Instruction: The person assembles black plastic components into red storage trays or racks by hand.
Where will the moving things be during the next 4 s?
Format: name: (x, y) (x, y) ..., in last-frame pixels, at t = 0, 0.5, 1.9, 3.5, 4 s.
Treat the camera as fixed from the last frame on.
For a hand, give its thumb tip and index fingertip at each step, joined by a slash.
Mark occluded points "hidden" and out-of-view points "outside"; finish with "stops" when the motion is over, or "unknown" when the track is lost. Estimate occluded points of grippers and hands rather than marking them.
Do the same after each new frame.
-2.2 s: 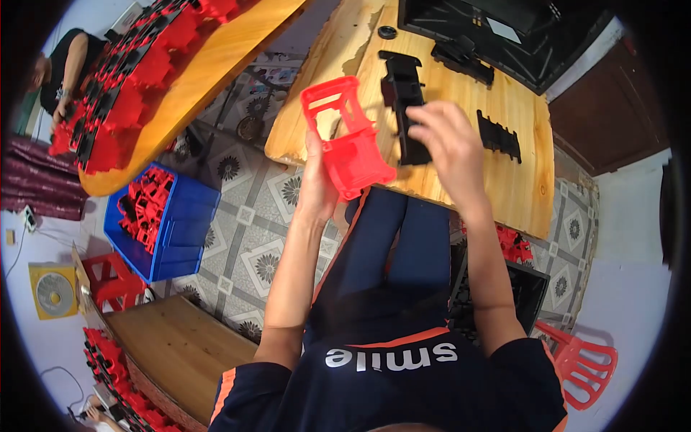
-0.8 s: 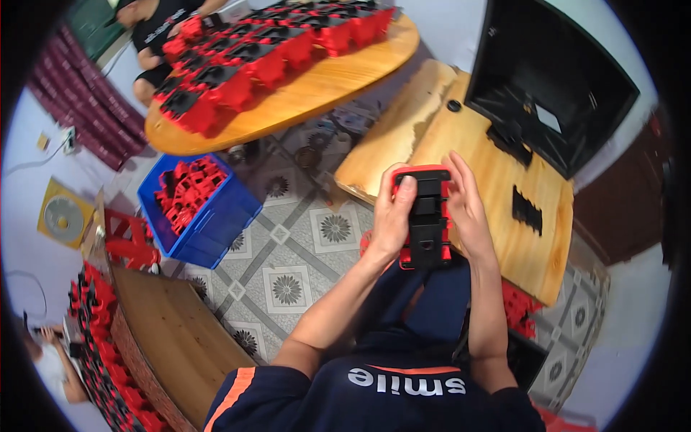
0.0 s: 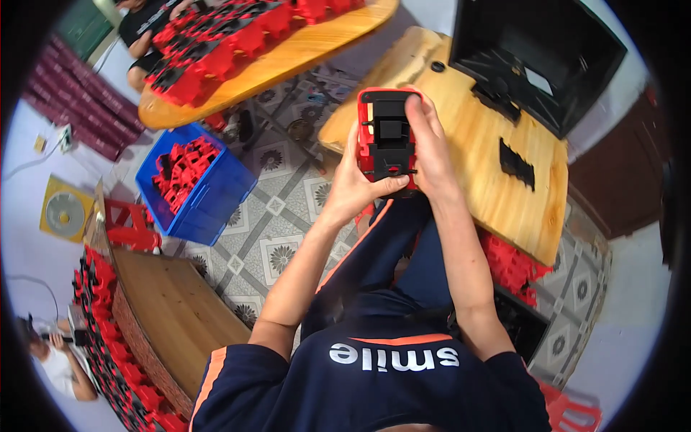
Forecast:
red plastic frame: (369, 146) (123, 145) hidden hidden hidden
black plastic insert: (391, 140) (125, 141) hidden hidden hidden
long stack of red plastic frames: (507, 265) (507, 265) (507, 265) (507, 265) (516, 209)
left hand: (409, 181)/(372, 118) (146, 135)/(128, 149) unknown
right hand: (417, 104)/(408, 91) (362, 187)/(355, 162) (450, 283)/(453, 273) (603, 198)/(608, 198) (513, 196)/(528, 187)

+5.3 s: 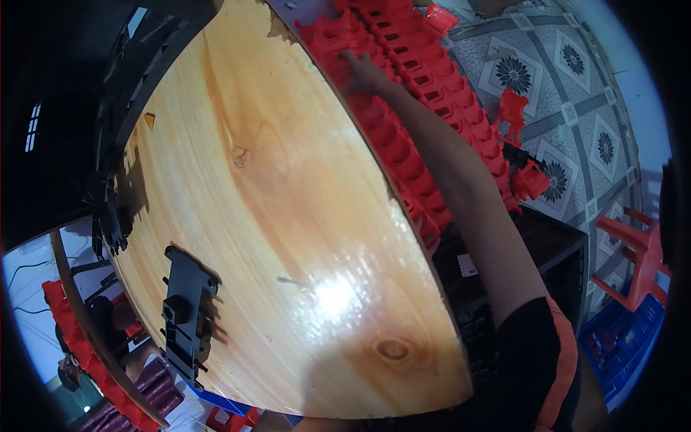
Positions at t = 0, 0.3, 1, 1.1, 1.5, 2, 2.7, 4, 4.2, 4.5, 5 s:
long stack of red plastic frames: (383, 135) (439, 111) hidden hidden outside (193, 394) (174, 359) (177, 427) (191, 390) (210, 327) (167, 400)
black plastic insert: hidden hidden hidden hidden hidden hidden (94, 251) (113, 339) (100, 258) (124, 237) (106, 395)
left hand: (428, 222)/(419, 212) (455, 224)/(444, 209) outside/(466, 424) outside/(380, 429) (231, 424)/(205, 383) (133, 330)/(136, 310) (132, 204)/(93, 164) (119, 357)/(108, 339) (92, 278)/(86, 264) (104, 236)/(75, 236) outside
right hand: (340, 94)/(341, 50) (366, 51)/outside unknown

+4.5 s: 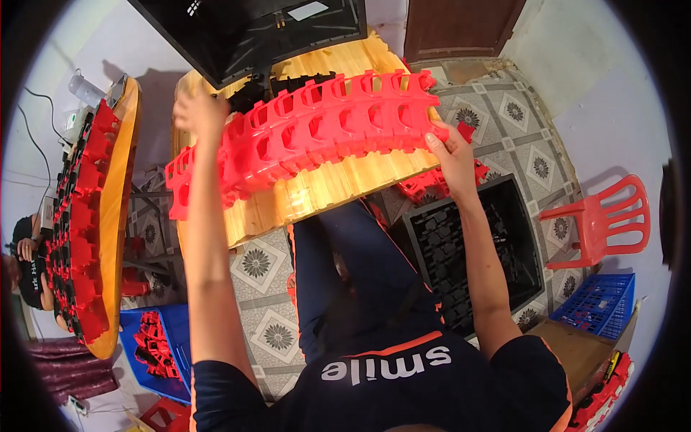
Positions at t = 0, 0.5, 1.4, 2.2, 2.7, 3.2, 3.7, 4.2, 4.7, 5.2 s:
long stack of red plastic frames: (308, 132) (258, 148) (232, 167) stops
red plastic frame: hidden (423, 76) (226, 265) (238, 257) (250, 265) (240, 274) (197, 274) (100, 409) (80, 340) hidden
black plastic insert: (244, 97) (199, 115) (160, 108) (208, 247) (209, 273) (236, 279) (176, 283) (93, 402) (67, 333) hidden
left hand: (217, 95)/(196, 80) (429, 128)/(376, 63) (200, 294)/(215, 259) (216, 280)/(218, 242) (229, 272)/(209, 246) (242, 257)/(211, 238) (233, 289)/(165, 284) (92, 391)/(103, 411) (62, 331)/(70, 327) (67, 348)/(58, 342)
right hand: (429, 134)/(428, 121) (448, 125)/(451, 122) (186, 100)/(173, 87) (245, 207)/(226, 201) (262, 270)/(247, 255) (220, 242)/(208, 218) (235, 260)/(212, 214) (222, 279)/(206, 254) (290, 273)/(276, 251) (336, 191)/(329, 176)

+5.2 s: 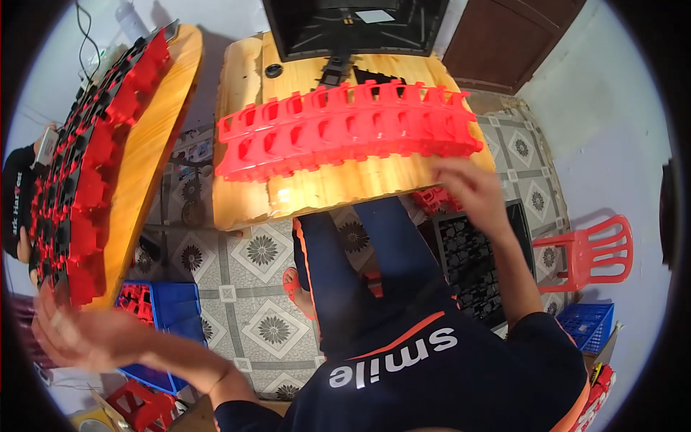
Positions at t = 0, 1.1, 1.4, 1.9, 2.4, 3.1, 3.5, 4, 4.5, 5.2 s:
long stack of red plastic frames: (348, 130) (346, 135) (317, 126) stops
red plastic frame: hidden (469, 127) (449, 112) (310, 182) (324, 188) (331, 226) (308, 221) (304, 224) outside outside
black plastic insert: (336, 71) (336, 71) (336, 71) (334, 77) (341, 162) (339, 201) (305, 195) (356, 229) outside (135, 425)
left hand: (54, 296)/(40, 283) (459, 148)/(448, 115) (466, 122)/(388, 88) (274, 195)/(276, 172) (304, 185)/(264, 171) (329, 205)/(264, 178) (279, 181)/(246, 159) (370, 263)/(265, 238) outside (134, 428)/(135, 427)
right hand: (440, 178)/(434, 165) (476, 143)/(484, 124) (458, 165)/(463, 130) (344, 64)/(334, 60) (381, 180)/(385, 159) (354, 195)/(354, 155) (319, 170)/(293, 134) (393, 219)/(292, 154) (264, 332)/(222, 302) (293, 326)/(279, 322)

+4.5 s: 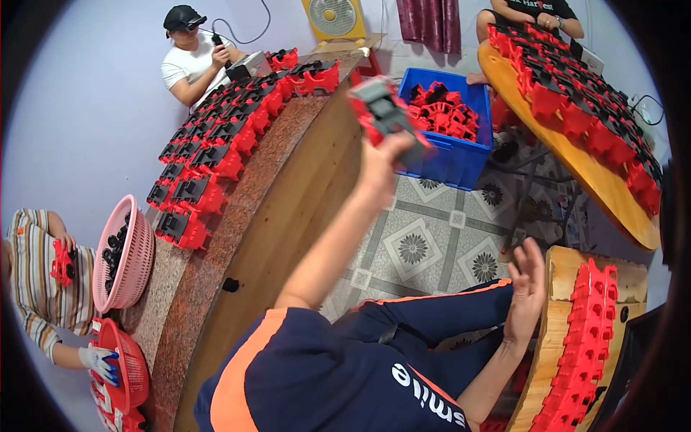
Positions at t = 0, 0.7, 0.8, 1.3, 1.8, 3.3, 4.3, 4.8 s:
red plastic frame: (383, 121) (379, 79) (375, 55) (306, 64) hidden hidden hidden hidden
black plastic insert: (389, 114) (385, 71) (377, 49) (305, 59) hidden hidden hidden hidden
red plastic frame: hidden hidden hidden hidden hidden (572, 369) (546, 372) (558, 365)
left hand: (411, 142)/(401, 122) (393, 69)/(387, 71) (383, 50)/(368, 57) (317, 54)/(308, 74) (382, 37)/(374, 46) (585, 343)/(581, 354) (571, 372)/(583, 340) (565, 378)/(589, 333)
right hand: (526, 276)/(533, 243) (466, 286)/(469, 274) (467, 294)/(471, 284) (485, 303)/(487, 298) (459, 308)/(471, 300) unknown

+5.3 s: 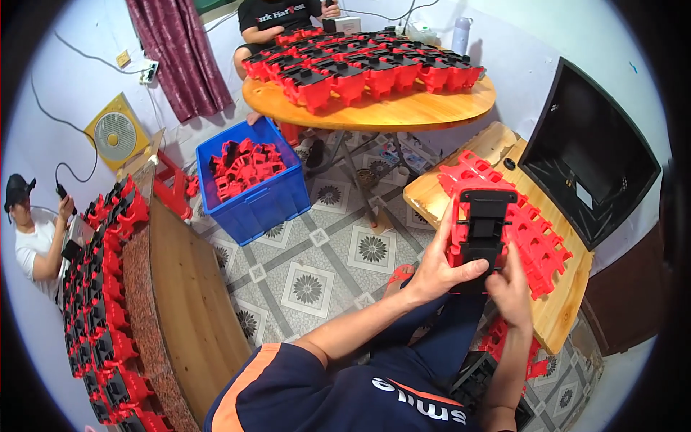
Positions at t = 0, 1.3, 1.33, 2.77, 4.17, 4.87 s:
empty black plastic crate: (592, 151) (592, 151) (592, 151) (595, 173) (631, 149) hidden
left hand: (486, 269)/(457, 202) (395, 109)/(389, 117) (383, 99)/(376, 107) (592, 75)/(596, 97) (603, 105)/(604, 109) unknown
right hand: (496, 276)/(511, 226) (452, 381)/(458, 377) (453, 391)/(461, 388) (398, 404)/(395, 413) outside outside

